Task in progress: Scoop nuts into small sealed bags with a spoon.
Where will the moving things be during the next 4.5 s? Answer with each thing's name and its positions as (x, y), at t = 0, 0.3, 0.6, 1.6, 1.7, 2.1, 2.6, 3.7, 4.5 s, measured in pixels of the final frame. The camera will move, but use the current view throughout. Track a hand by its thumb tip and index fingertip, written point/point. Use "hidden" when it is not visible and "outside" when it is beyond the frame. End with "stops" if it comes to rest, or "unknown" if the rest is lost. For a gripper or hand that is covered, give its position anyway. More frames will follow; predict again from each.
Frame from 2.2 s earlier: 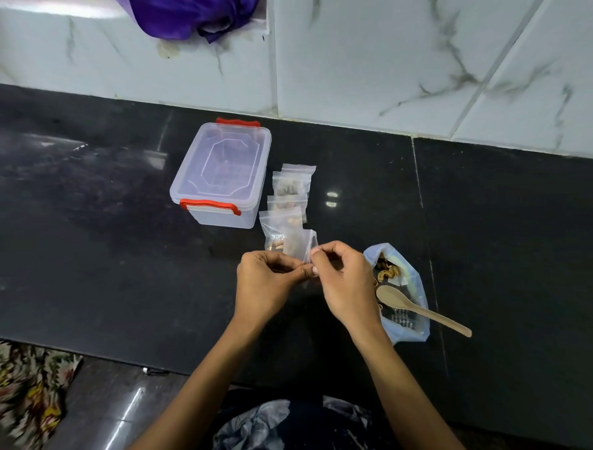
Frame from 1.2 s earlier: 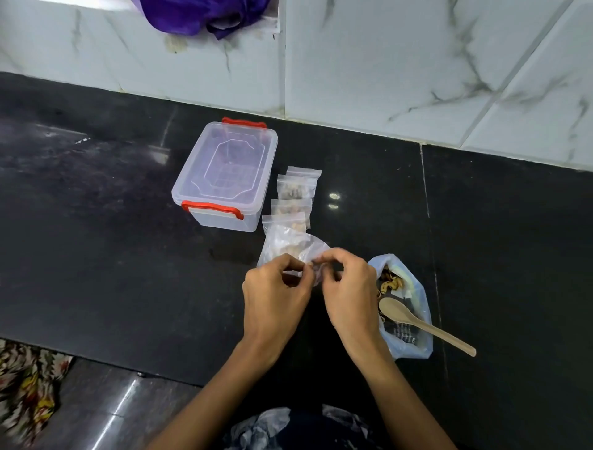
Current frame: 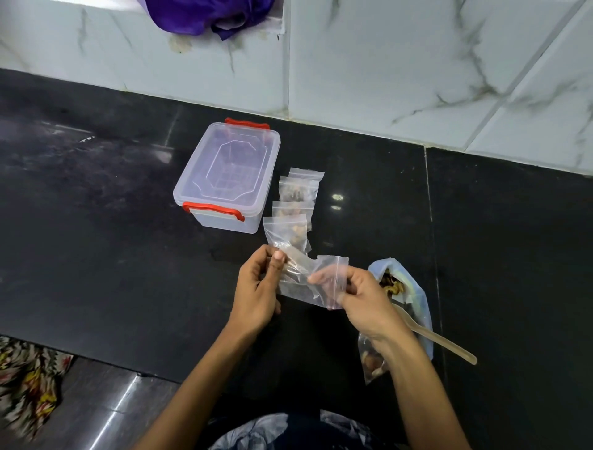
small clear zip bag: (310, 276) (311, 272) (310, 278) (311, 275) (311, 275) (310, 274) (314, 292) (340, 322) (334, 349)
wooden spoon: (428, 334) (428, 334) (428, 334) (428, 334) (428, 334) (428, 334) (428, 334) (452, 329) (439, 332)
left hand: (281, 250)/(287, 266) (274, 248)/(280, 250) (276, 251)/(282, 254) (282, 247)/(288, 251) (285, 247)/(290, 251) (263, 248)/(278, 245) (338, 319)/(328, 255) (363, 336)/(344, 287) (348, 348)/(346, 314)
right hand: (324, 288)/(308, 284) (321, 277)/(318, 262) (321, 280)/(310, 263) (337, 290)/(313, 293) (338, 293)/(317, 295) (328, 278)/(328, 266) (323, 286)/(321, 280) (451, 328)/(445, 324) (442, 316)/(428, 316)

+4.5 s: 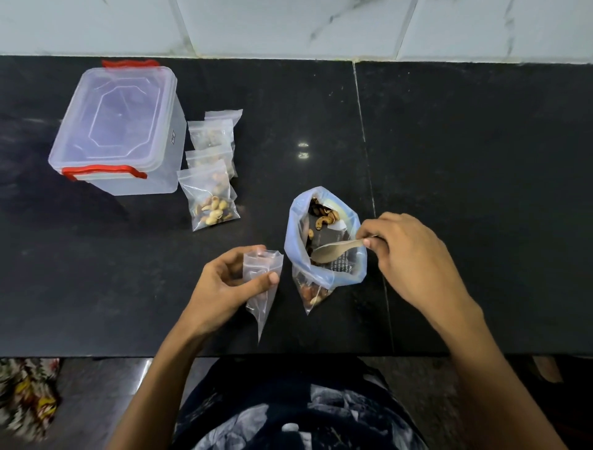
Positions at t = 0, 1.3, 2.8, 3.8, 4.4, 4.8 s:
small clear zip bag: (261, 288) (281, 294) (277, 264) (275, 265) (275, 265) (268, 255)
wooden spoon: (350, 245) (352, 257) (303, 244) (339, 259) (351, 254) (363, 241)
left hand: (273, 283)/(272, 251) (290, 269)/(292, 260) (305, 268)/(269, 218) (287, 247)/(282, 229) (274, 248)/(279, 234) (291, 260)/(267, 215)
right hand: (366, 231)/(356, 234) (359, 247)/(349, 252) (331, 247)/(324, 222) (348, 254)/(336, 239) (367, 251)/(354, 247) (385, 238)/(372, 234)

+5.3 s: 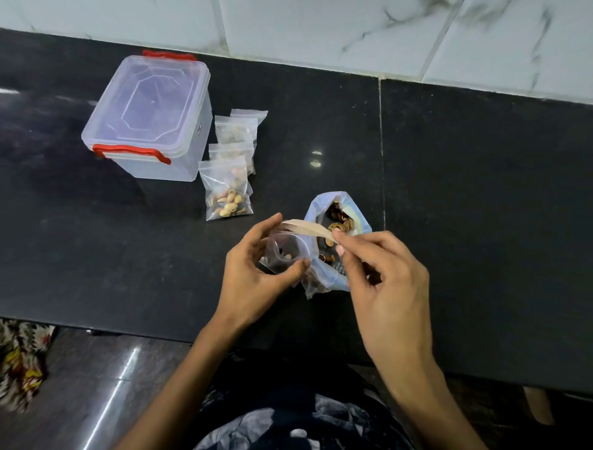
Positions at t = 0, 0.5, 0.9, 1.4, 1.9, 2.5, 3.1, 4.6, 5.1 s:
wooden spoon: (324, 233) (370, 227) (347, 220) (346, 224) (350, 238) (362, 255) (336, 265) (349, 267) (369, 266)
left hand: (308, 263)/(283, 215) (321, 279)/(282, 215) (320, 280)/(284, 220) (314, 290)/(282, 224) (314, 291)/(279, 221) (315, 288)/(277, 221) (319, 292)/(298, 226) (320, 277)/(299, 244) (315, 261)/(290, 228)
right hand: (340, 250)/(335, 225) (381, 240)/(381, 223) (356, 256)/(355, 226) (359, 257)/(355, 227) (363, 268)/(358, 240) (375, 276)/(370, 254) (346, 263)/(339, 258) (360, 270)/(354, 260) (383, 273)/(379, 257)

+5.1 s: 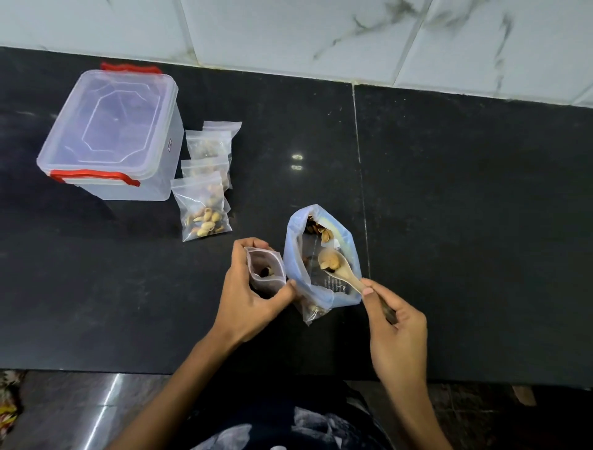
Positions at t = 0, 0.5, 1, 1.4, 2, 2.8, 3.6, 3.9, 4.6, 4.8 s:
small clear zip bag: (266, 271) (256, 253) (255, 268) (273, 276) (258, 249) (252, 242) (224, 241) (219, 245) (182, 251) (186, 256)
wooden spoon: (353, 280) (280, 248) (340, 273) (329, 282) (369, 289) (314, 242) (346, 269) (341, 264) stops
left hand: (297, 281)/(271, 247) (282, 270)/(260, 229) (272, 267)/(265, 247) (286, 265)/(289, 253) (280, 269)/(270, 227) (279, 262)/(265, 217) (223, 215)/(217, 191) (220, 216)/(220, 208) (181, 217)/(196, 221) (180, 227)/(196, 225)
right hand: (367, 287)/(362, 271) (296, 284)/(293, 251) (342, 275)/(343, 262) (334, 283)/(330, 272) (375, 294)/(374, 279) (312, 259)/(314, 232) (354, 263)/(348, 258) (340, 236)/(346, 220) (199, 217)/(198, 215) (206, 217)/(194, 220)

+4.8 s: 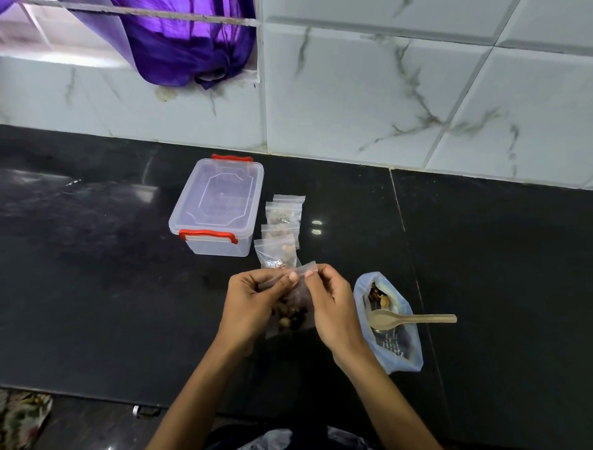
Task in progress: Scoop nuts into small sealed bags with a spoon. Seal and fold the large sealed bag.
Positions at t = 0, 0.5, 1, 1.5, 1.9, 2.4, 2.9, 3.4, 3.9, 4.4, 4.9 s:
small clear zip bag: (292, 300) (289, 302) (282, 299) (280, 283) stops
wooden spoon: (409, 319) (409, 319) (409, 319) (409, 319) (409, 319) (409, 319) (409, 319) (411, 319) (410, 323) (445, 305) (439, 313)
left hand: (296, 275)/(302, 274) (282, 272)/(292, 279) (263, 266)/(277, 279) (266, 292)/(268, 275) (265, 302)/(274, 282) (261, 294)/(268, 279) (295, 291)/(305, 276) (364, 299)/(358, 288) (361, 299)/(362, 289) (354, 298)/(355, 290) (347, 302)/(344, 290)
right hand: (306, 269)/(294, 271) (291, 271)/(284, 276) (289, 278)/(284, 275) (295, 297)/(302, 286) (300, 295)/(292, 287) (304, 289)/(298, 283) (339, 286)/(333, 279) (419, 318)/(416, 309) (428, 314)/(416, 312) (465, 309)/(457, 308) (440, 315)/(434, 309)

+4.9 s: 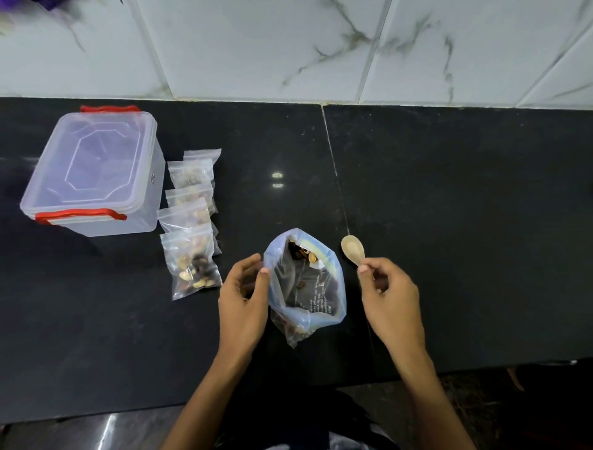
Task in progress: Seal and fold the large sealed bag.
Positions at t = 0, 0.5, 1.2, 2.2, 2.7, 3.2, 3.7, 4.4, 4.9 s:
large blue-rimmed nut bag: (304, 285) (302, 285) (295, 270) (283, 274) (289, 278) (287, 277) (292, 291) (276, 297) (278, 281)
left hand: (265, 267)/(263, 254) (274, 284)/(272, 285) (278, 298)/(270, 249) (258, 272)/(250, 258) (268, 243)/(275, 256) (258, 235)/(247, 234) (266, 249)/(260, 248) (265, 233)/(270, 230) (232, 242)/(230, 257)
right hand: (363, 264)/(358, 259) (335, 282)/(335, 265) (303, 293)/(337, 260) (310, 266)/(310, 257) (302, 254)/(302, 242) (301, 235)/(306, 235) (293, 249)/(293, 247) (293, 228)/(301, 229) (321, 256)/(321, 250)

